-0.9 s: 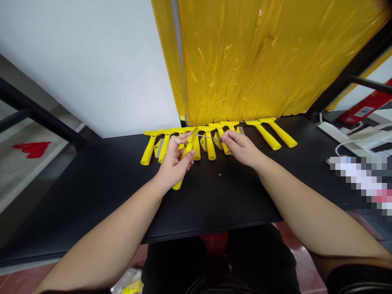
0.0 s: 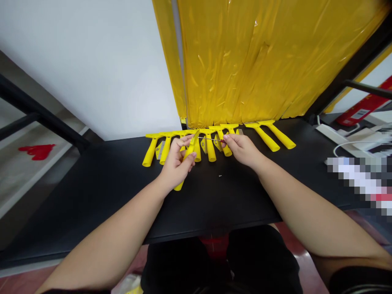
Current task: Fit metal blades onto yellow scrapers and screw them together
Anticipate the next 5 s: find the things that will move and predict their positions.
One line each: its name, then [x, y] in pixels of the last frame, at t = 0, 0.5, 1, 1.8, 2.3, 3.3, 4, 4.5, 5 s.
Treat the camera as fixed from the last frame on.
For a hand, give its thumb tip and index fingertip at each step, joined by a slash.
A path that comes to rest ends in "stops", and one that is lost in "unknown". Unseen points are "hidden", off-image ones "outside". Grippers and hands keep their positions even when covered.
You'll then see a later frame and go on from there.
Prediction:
yellow scraper with blade: [187, 158] [187, 158] [186, 158] [185, 157] [183, 161] [196, 178] [192, 169] [188, 166] [187, 166]
small red-handled screwdriver: [219, 140] [219, 140] [217, 142] [220, 155] [217, 172] [223, 146] [226, 136] [215, 145] [215, 144]
left hand: [198, 156]/[187, 149] [197, 155]/[185, 147] [195, 152]/[184, 147] [195, 155]/[187, 139] [192, 148]/[184, 137] [214, 169]/[207, 160] [205, 158]/[196, 150] [199, 153]/[188, 145] [200, 154]/[190, 146]
right hand: [222, 137]/[224, 146] [221, 140]/[222, 146] [217, 146]/[221, 147] [217, 152]/[218, 159] [223, 177]/[222, 180] [210, 159]/[219, 154] [221, 146]/[226, 138] [217, 149]/[218, 146] [218, 147]/[221, 146]

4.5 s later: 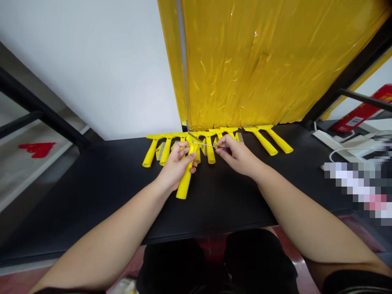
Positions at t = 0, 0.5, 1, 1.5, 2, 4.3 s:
yellow scraper with blade: [187, 167] [187, 167] [185, 161] [185, 161] [185, 161] [177, 154]
small red-handled screwdriver: [214, 147] [215, 146] [215, 144] [216, 146] [216, 144] [209, 162]
left hand: [199, 154]/[188, 147] [199, 155]/[190, 148] [196, 154]/[191, 144] [196, 155]/[190, 143] [196, 156]/[191, 144] [185, 146]/[174, 136]
right hand: [217, 151]/[218, 149] [218, 149]/[220, 149] [218, 148]/[221, 148] [218, 143]/[221, 151] [220, 141]/[223, 152] [209, 165]/[217, 172]

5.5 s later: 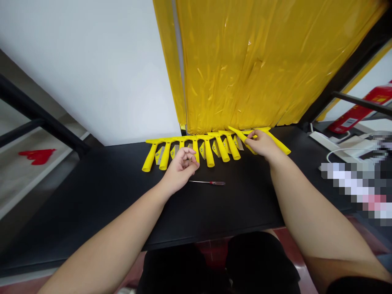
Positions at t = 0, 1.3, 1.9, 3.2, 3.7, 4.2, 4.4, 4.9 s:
yellow scraper handle: [233, 146] [233, 146] [232, 144] [196, 165] [197, 167] stops
yellow clamp plate: [236, 142] [236, 142] hidden [236, 142] [238, 150] [231, 180] [220, 178] [217, 176]
metal blade: [239, 143] [239, 143] hidden [240, 142] [236, 157] [231, 177] [220, 175] [216, 173]
left hand: [200, 164]/[194, 156] [204, 170]/[200, 166] [203, 169]/[200, 166] [195, 156]/[193, 160] stops
right hand: [244, 142]/[248, 140] [244, 146]/[247, 143] [231, 148]/[236, 145] [241, 144]/[237, 146] [242, 155]/[241, 156] [242, 187]/[242, 190] [235, 180]/[234, 185] [227, 177]/[221, 176]

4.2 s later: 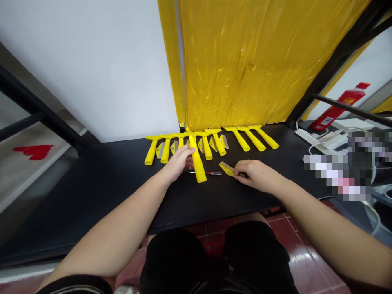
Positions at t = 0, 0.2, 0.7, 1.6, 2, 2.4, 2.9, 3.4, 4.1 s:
yellow scraper handle: [196, 158] [196, 158] [195, 160] [195, 160] [189, 159] [193, 163] [194, 167] [193, 165] [192, 164]
yellow clamp plate: [227, 171] [217, 169] [215, 166] [220, 164] [220, 164] [218, 165] [219, 165] [219, 165] [224, 163]
metal blade: [227, 167] [217, 165] [213, 165] [216, 165] [218, 166] [216, 167] [215, 166] [215, 167] [215, 163]
left hand: [196, 149]/[194, 152] [196, 149]/[192, 152] [196, 150]/[193, 154] [195, 151]/[194, 154] [191, 151]/[191, 154] [197, 156]/[198, 161] [201, 162]/[202, 172] [198, 160]/[200, 167] [199, 154]/[199, 158]
right hand: [237, 176]/[237, 179] [231, 171]/[230, 175] [223, 168]/[218, 168] [231, 165]/[227, 166] [234, 168]/[231, 166] [229, 168]/[224, 168] [228, 166]/[226, 166] [226, 171]/[223, 170] [225, 162]/[221, 163]

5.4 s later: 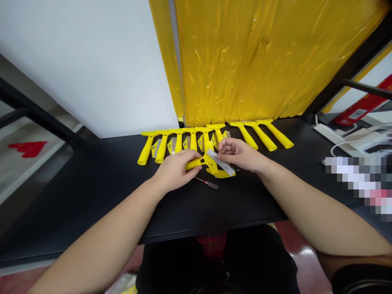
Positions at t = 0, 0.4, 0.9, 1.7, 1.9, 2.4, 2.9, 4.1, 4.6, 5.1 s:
metal blade: [221, 163] [227, 150] [223, 158] [217, 161] [218, 162] [218, 161] [216, 157] [211, 157] [214, 159] [215, 161]
left hand: [200, 167]/[201, 161] [199, 167]/[199, 160] [199, 167]/[199, 160] [202, 170]/[211, 155] [203, 170]/[214, 159] [201, 171]/[215, 165] [199, 168]/[213, 161] [202, 168]/[208, 148] [200, 168]/[207, 151] [195, 170]/[207, 152]
right hand: [217, 161]/[220, 152] [221, 143]/[222, 142] [218, 159]/[219, 154] [211, 160]/[215, 156] [211, 160]/[216, 156] [210, 159]/[217, 156] [213, 168]/[213, 164] [211, 172]/[211, 165] [211, 165]/[213, 161] [217, 172]/[214, 162]

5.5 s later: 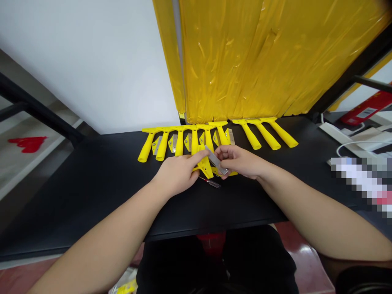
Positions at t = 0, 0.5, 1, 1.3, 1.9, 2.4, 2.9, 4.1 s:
metal blade: [216, 161] [220, 145] [216, 156] [216, 159] [215, 163] [215, 160] [215, 159] [210, 160]
left hand: [195, 169]/[206, 152] [198, 166]/[210, 147] [200, 167]/[208, 152] [202, 169]/[210, 155] [204, 168]/[213, 156] [203, 169]/[213, 155] [203, 168]/[212, 153] [199, 167]/[207, 152]
right hand: [217, 170]/[214, 162] [218, 150]/[225, 149] [214, 156]/[216, 152] [213, 161]/[218, 148] [210, 166]/[212, 162] [207, 159]/[214, 162] [208, 170]/[214, 169] [229, 173]/[223, 173]

